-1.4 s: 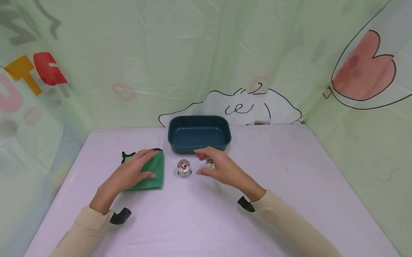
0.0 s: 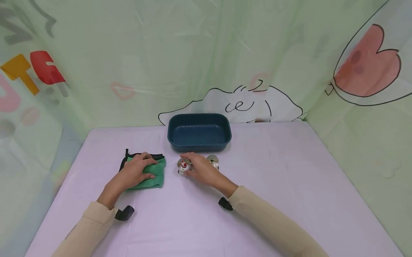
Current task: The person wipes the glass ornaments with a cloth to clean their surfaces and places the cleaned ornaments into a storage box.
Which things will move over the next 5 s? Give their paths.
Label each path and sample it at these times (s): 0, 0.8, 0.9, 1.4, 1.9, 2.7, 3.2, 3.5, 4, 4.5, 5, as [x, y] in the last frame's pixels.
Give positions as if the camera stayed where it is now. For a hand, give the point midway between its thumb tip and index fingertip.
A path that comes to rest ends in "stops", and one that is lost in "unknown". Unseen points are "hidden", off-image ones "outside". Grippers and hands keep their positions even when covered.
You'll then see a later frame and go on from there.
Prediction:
green cloth with black trim: [147, 171] [146, 166] [149, 165] [166, 158] [177, 156] [178, 158] [180, 157] [182, 157] [180, 156] [178, 156] [179, 160]
glass snow globe with red figure: [184, 166] [185, 163] [186, 162] [193, 151] [192, 149] [188, 146] stops
left hand: [167, 170] [162, 156] [163, 154] [175, 149] [186, 146] [188, 144] [191, 146] [192, 148] [191, 147] [189, 144] [188, 141]
right hand: [192, 164] [192, 164] [193, 163] [197, 152] [198, 150] [201, 147] [203, 147] stops

